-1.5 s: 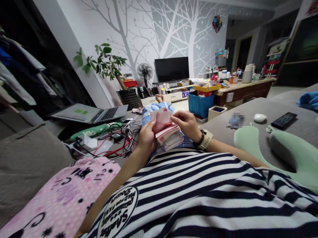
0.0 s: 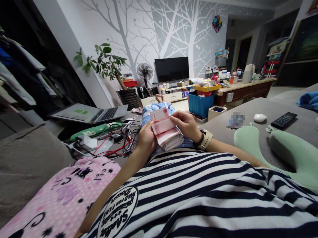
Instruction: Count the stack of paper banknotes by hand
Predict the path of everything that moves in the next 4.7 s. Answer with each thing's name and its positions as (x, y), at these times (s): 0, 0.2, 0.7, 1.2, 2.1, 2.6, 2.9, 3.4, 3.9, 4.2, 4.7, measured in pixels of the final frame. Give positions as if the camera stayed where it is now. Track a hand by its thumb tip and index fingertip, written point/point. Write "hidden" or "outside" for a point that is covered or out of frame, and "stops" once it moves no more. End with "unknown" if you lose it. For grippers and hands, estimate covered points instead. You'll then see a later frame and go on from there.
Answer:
left hand: (154, 114)/(158, 114) (155, 114)/(157, 114) (157, 116)/(156, 114) (160, 119)/(156, 119) (152, 112)/(159, 108) (150, 113)/(159, 108) (149, 113)/(159, 113) (147, 111)/(156, 118) unknown
right hand: (165, 117)/(171, 122) (164, 117)/(171, 122) (164, 117)/(172, 119) (163, 117)/(172, 119) (163, 118)/(172, 122) (163, 119)/(172, 121) (162, 122)/(170, 123) (164, 118)/(170, 124) (170, 123)/(165, 122) (169, 125)/(163, 122) (162, 127)/(165, 123)

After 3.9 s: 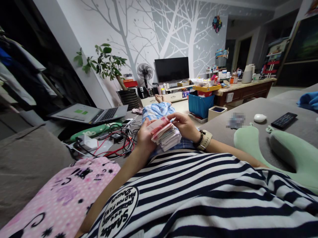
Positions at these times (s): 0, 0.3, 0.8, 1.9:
stack of paper banknotes: (164, 133) (163, 132) (162, 125) (164, 119)
right hand: (170, 124)/(165, 123) (169, 125)/(163, 122) (163, 127)/(165, 124) (165, 121)/(170, 119)

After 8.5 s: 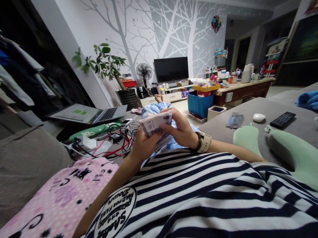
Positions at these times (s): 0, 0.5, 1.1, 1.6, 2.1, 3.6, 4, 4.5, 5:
stack of paper banknotes: (157, 126) (160, 119) (159, 117) (155, 116) (154, 117) (161, 117) (162, 116) stops
left hand: (164, 130)/(158, 124) (162, 122)/(156, 116) (155, 119)/(157, 118) (152, 119)/(155, 118) (147, 109)/(152, 115) (154, 113)/(158, 117) (156, 113)/(158, 116) (156, 114)/(159, 119) unknown
right hand: (156, 125)/(155, 117) (162, 121)/(161, 118) (161, 117)/(163, 118) (162, 120)/(167, 129) (160, 125)/(165, 124) (162, 119)/(166, 120) (165, 118)/(165, 120) (161, 117)/(164, 118) (160, 114)/(164, 117)

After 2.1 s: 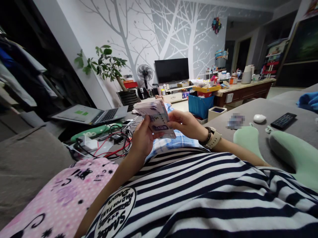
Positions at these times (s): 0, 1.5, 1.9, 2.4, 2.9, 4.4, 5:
stack of paper banknotes: (156, 118) (162, 118) (164, 117) (165, 119) (166, 117) (164, 120) (162, 121)
left hand: (149, 110)/(154, 116) (155, 114)/(159, 118) (158, 114)/(160, 117) (158, 115)/(161, 119) unknown
right hand: (161, 125)/(166, 124) (164, 120)/(167, 120) (166, 119)/(167, 120) (163, 117)/(165, 119) (161, 115)/(165, 117) (161, 116)/(177, 122) (162, 120)/(171, 125)

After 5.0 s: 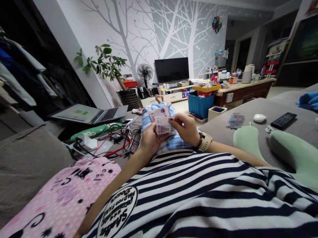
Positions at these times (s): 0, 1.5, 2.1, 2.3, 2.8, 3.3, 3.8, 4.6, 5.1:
stack of paper banknotes: (162, 122) (162, 122) (164, 128) stops
left hand: (156, 121)/(161, 116) (158, 119)/(161, 117) (164, 122)/(163, 114) (165, 122)/(163, 113) (163, 120)/(163, 115) (163, 122)/(162, 123) (161, 119)/(162, 116) (161, 115)/(164, 111) (164, 118)/(164, 112)
right hand: (162, 120)/(171, 125) (166, 122)/(172, 132) (162, 116)/(175, 121) (163, 115)/(176, 121) (164, 121)/(172, 125) (166, 120)/(171, 125) (170, 115)/(172, 125) (167, 115)/(178, 124) (165, 118)/(173, 123)

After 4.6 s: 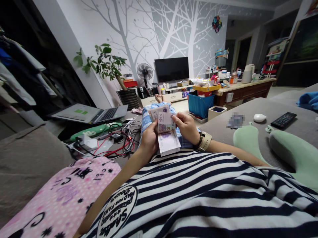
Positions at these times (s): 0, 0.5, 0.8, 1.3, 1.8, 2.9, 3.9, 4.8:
left hand: (161, 114)/(164, 111) (164, 118)/(164, 112) (165, 120)/(164, 113) (165, 120)/(165, 112) (163, 121)/(162, 115) (163, 117)/(164, 116) stops
right hand: (166, 115)/(178, 124) (165, 118)/(173, 122) (167, 117)/(174, 124) (169, 116)/(175, 125) (166, 114)/(175, 121) (166, 115)/(176, 124) (173, 114)/(176, 127) (167, 117)/(178, 123)

